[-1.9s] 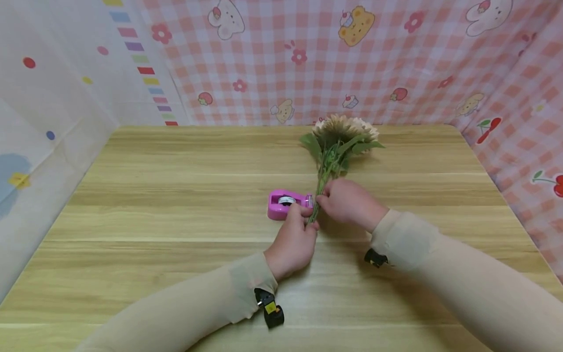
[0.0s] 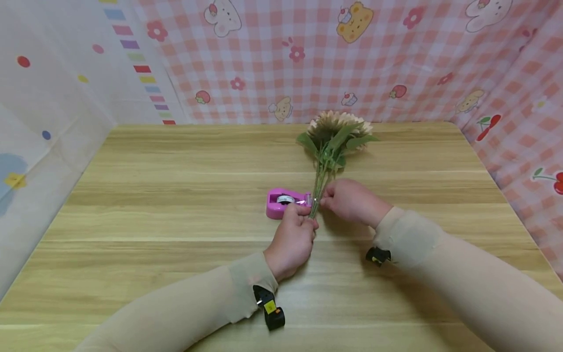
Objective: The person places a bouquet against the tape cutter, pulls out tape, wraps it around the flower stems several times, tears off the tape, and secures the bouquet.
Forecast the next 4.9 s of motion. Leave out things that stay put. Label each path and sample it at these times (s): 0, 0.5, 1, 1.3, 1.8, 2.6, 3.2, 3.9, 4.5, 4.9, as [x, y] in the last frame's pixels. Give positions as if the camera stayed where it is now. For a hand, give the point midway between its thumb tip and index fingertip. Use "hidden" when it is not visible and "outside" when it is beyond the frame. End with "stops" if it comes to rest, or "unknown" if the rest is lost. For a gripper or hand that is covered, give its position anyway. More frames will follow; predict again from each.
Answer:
artificial flower bouquet: [322, 170] [323, 169] [322, 169] [320, 169] [319, 168] [320, 163] [323, 162] [328, 160] stops
pink tape dispenser: [288, 203] [288, 203] [288, 203] [288, 203] [288, 203] [294, 204] [298, 203] stops
left hand: [309, 212] [309, 211] [313, 213] [314, 213] [314, 212] [289, 195] [289, 198] stops
right hand: [321, 204] [322, 202] [313, 204] [310, 205] [306, 204] [309, 201] [314, 200] stops

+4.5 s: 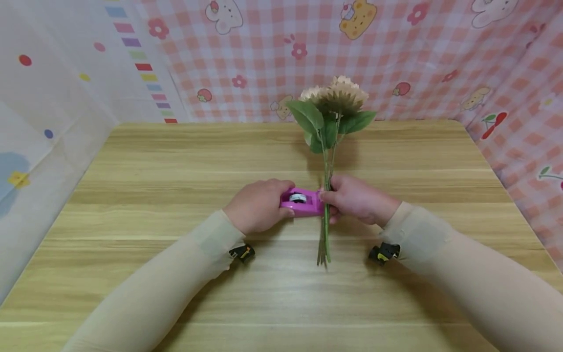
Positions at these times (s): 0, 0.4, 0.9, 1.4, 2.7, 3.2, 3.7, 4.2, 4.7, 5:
artificial flower bouquet: [329, 157] [330, 156] [330, 154] [330, 155] [332, 154] [339, 153] [335, 153] [335, 154] [338, 155] [342, 153]

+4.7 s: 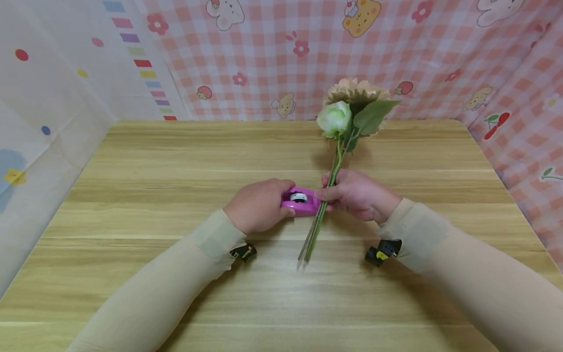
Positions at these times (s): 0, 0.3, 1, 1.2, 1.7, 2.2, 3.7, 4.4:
artificial flower bouquet: [340, 154] [344, 153] [347, 154] [349, 154] [348, 153] [346, 154] [356, 155] [356, 155]
right hand: [316, 193] [316, 194] [319, 192] [319, 192] [319, 190] [321, 191] [323, 187] [324, 183]

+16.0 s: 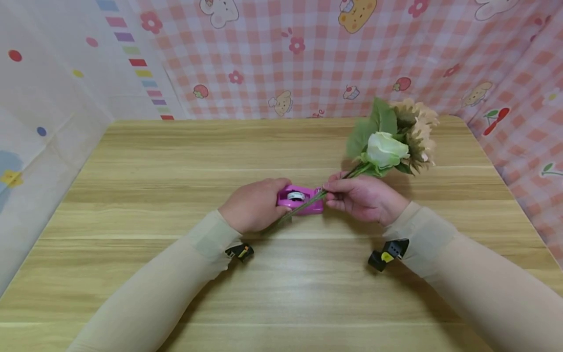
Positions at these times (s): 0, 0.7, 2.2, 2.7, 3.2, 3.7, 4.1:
artificial flower bouquet: [362, 167] [362, 170] [359, 163] [357, 160] [353, 160] [349, 156] [345, 154]
right hand: [323, 185] [324, 184] [321, 185] [321, 180] [319, 180] stops

